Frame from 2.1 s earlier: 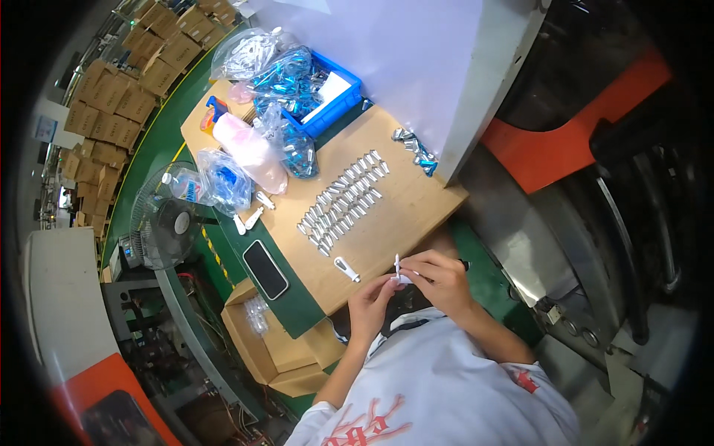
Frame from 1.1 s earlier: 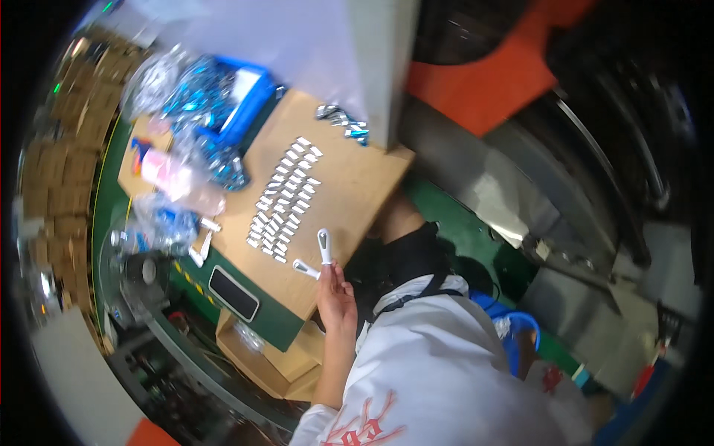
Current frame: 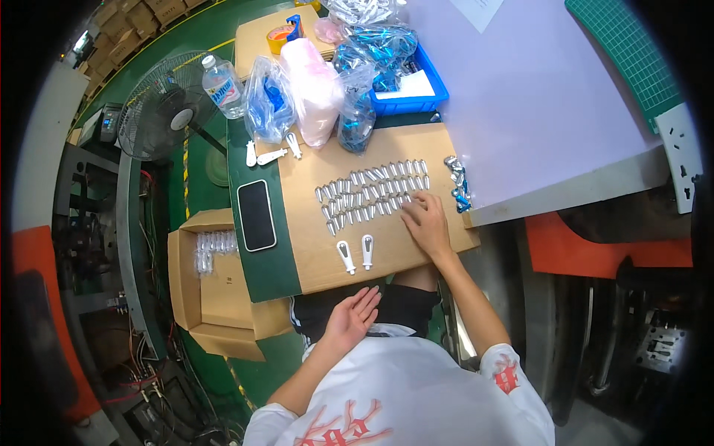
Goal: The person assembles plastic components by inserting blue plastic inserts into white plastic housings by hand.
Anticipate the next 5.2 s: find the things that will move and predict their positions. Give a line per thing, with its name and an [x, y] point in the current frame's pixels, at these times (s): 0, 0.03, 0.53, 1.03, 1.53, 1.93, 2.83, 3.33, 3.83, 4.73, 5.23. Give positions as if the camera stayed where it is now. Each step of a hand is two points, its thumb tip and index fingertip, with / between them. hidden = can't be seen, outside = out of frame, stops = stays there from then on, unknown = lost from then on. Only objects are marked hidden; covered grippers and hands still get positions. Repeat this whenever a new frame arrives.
silver metal insert: hidden hidden [408, 200] [410, 213] [426, 268] [422, 268] [421, 273] [418, 270] [411, 285] [424, 279] [609, 334]
silver metal insert: hidden hidden hidden hidden [422, 275] [420, 282] [415, 288] [411, 283] [393, 293] [418, 293] [585, 343]
left hand: [357, 296]/[367, 288] [357, 295]/[367, 288] [352, 289]/[361, 284] [355, 289]/[366, 288] [410, 285]/[412, 269] [410, 290]/[412, 276] [405, 294]/[412, 280] [406, 291]/[407, 273] [389, 291]/[397, 279] [409, 300]/[420, 288] [578, 334]/[597, 342]
right hand: [409, 215]/[408, 204] [408, 215]/[407, 205] [409, 212]/[410, 208] [413, 227]/[415, 225] [436, 272]/[431, 276] [434, 273]/[425, 275] [433, 281]/[421, 273] [430, 278]/[424, 277] [431, 287]/[424, 290] [431, 291]/[435, 281] [604, 334]/[612, 328]

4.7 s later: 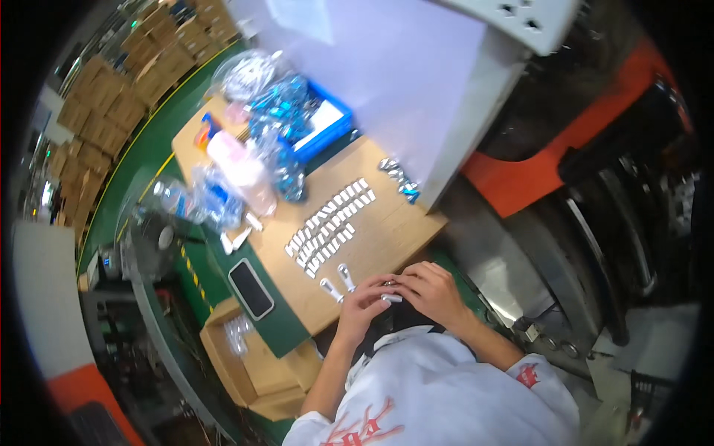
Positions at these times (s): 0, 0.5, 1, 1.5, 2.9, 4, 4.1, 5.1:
silver metal insert: [389, 283] [612, 228] [656, 134] [651, 118] hidden hidden hidden hidden
silver metal insert: [392, 298] [553, 267] [643, 163] [628, 165] [647, 190] [665, 191] [668, 183] [650, 108]
left hand: [386, 307]/[391, 293] [541, 262]/[567, 258] [632, 161]/[649, 161] [618, 164]/[637, 159] [636, 185]/[659, 184] [660, 216]/[679, 191] [663, 215]/[679, 184] [657, 128]/[629, 107]
right hand: [401, 290]/[400, 280] [606, 232]/[611, 221] [655, 133]/[655, 132] [654, 120]/[651, 118] [656, 142]/[655, 130] [665, 200]/[675, 194] [666, 193]/[676, 187] [649, 110]/[649, 112]

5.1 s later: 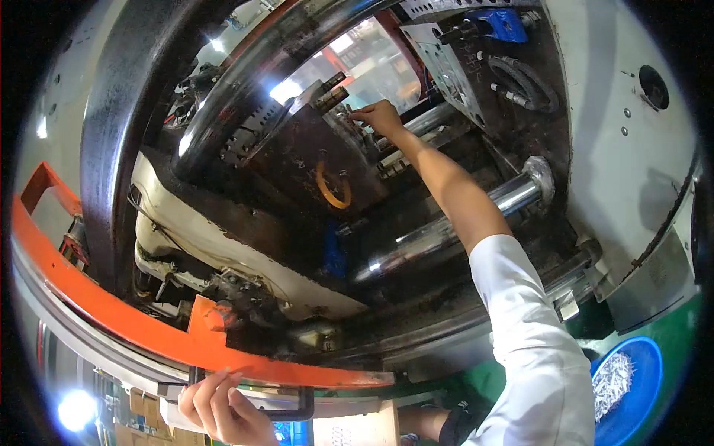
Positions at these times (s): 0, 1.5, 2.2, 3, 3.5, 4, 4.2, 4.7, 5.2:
orange sliding machine door: [134, 340] [134, 340] [131, 336] [187, 334] [326, 394] stops
left hand: [225, 388]/[230, 384] [221, 389]/[223, 387] [223, 390]/[228, 386] outside/[326, 441] outside outside outside outside outside
right hand: [349, 116]/[354, 112] [358, 130]/[347, 118] [358, 137]/[342, 128] [398, 293]/[358, 289] [378, 435]/[374, 438] outside outside outside outside

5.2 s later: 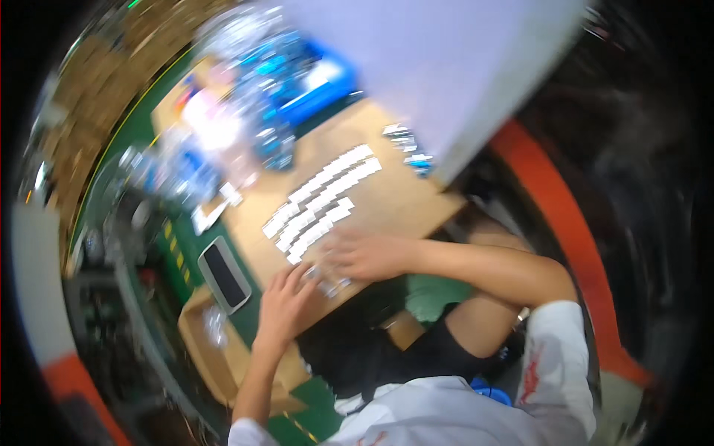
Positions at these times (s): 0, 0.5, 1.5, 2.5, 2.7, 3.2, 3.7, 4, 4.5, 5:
white plastic housing half: [339, 278] [339, 258] [339, 211] [373, 157] [375, 160] [379, 163] [385, 165] [376, 166] [358, 155] [362, 168]
white plastic housing half: [321, 284] [324, 264] [332, 215] [362, 157] [365, 159] [372, 164] [378, 165] [372, 170] [357, 160] [360, 172]
left hand: [305, 297]/[315, 277] [328, 293]/[333, 274] [339, 232]/[328, 215] [370, 181]/[362, 155] [366, 182]/[358, 157] [371, 183]/[360, 161] [377, 184]/[363, 162] [378, 184]/[366, 161] [341, 155]/[335, 139] [353, 167]/[342, 144]
right hand: [354, 272]/[337, 270] [335, 272]/[332, 266] [349, 229]/[343, 211] [385, 173]/[380, 145] [386, 179]/[379, 149] [391, 177]/[385, 152] [396, 177]/[395, 148] [394, 181]/[386, 150] [389, 174]/[376, 170] [393, 175]/[372, 184]

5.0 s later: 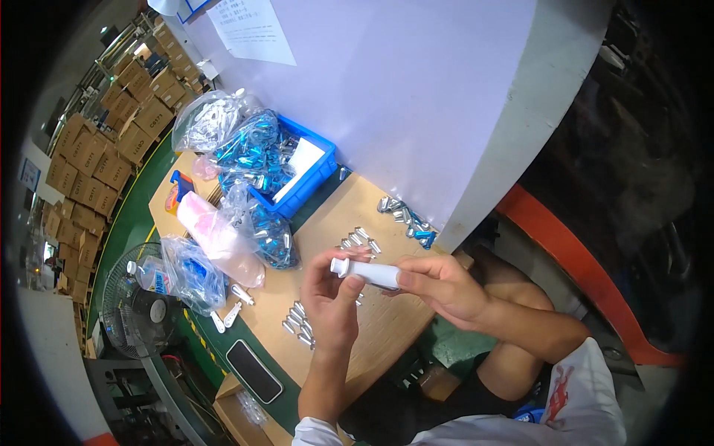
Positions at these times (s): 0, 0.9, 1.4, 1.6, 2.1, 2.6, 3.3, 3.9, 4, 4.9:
white plastic housing half: [367, 271] [376, 275] [384, 275] [381, 292] [388, 302] [391, 288] [391, 284] [389, 278] [388, 274] [395, 309]
white plastic housing half: [366, 278] [375, 282] [382, 282] [379, 283] [386, 296] [394, 296] [394, 291] [391, 285] [390, 281] [391, 304]
left hand: [357, 276]/[342, 250] [373, 275]/[351, 255] [352, 275]/[348, 265] [365, 288]/[359, 284] [387, 309]/[366, 291] [385, 308]/[364, 293] [392, 306]/[367, 284] [355, 284]/[362, 306] [360, 284]/[363, 304] [384, 323]/[359, 322]
right hand: [398, 274]/[380, 282] [402, 288]/[392, 270] [408, 292]/[405, 259] [409, 296]/[402, 273] [418, 292]/[410, 277] [411, 289]/[414, 268] [412, 279]/[415, 264] [406, 287]/[410, 256] [405, 285]/[408, 249] [412, 294]/[405, 276]

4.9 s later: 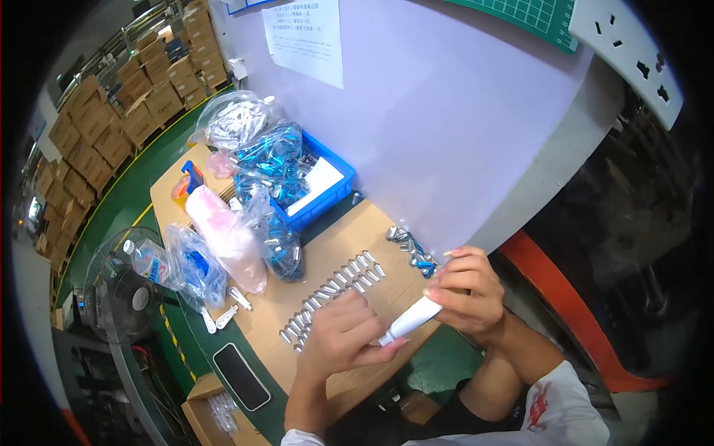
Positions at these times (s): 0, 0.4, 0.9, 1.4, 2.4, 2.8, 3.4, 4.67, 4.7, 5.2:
white plastic housing half: [414, 321] [373, 316] [152, 315] [173, 286] [342, 250] [362, 264] [382, 266] [373, 281] [373, 281] [383, 290]
white plastic housing half: [411, 317] [370, 310] [156, 326] [174, 296] [339, 245] [360, 258] [381, 260] [372, 275] [372, 275] [383, 284]
small clear plastic bag: hidden hidden hidden [319, 191] [403, 260] [412, 279] [422, 292] [420, 288] [420, 289] [429, 296]
left hand: [401, 334]/[379, 331] [361, 333]/[335, 326] [149, 335]/[171, 311] [161, 316]/[189, 295] [326, 267]/[325, 264] [346, 279]/[342, 274] [352, 270]/[369, 269] [356, 285]/[352, 288] [356, 286]/[351, 288] [367, 296]/[360, 292]
right hand: [428, 311]/[429, 292] [386, 285]/[384, 244] [317, 183]/[316, 176] [319, 196]/[323, 191] [414, 264]/[406, 262] [426, 278]/[420, 271] [426, 283]/[417, 278] [429, 286]/[427, 284] [429, 286]/[427, 284] [428, 280]/[432, 278]

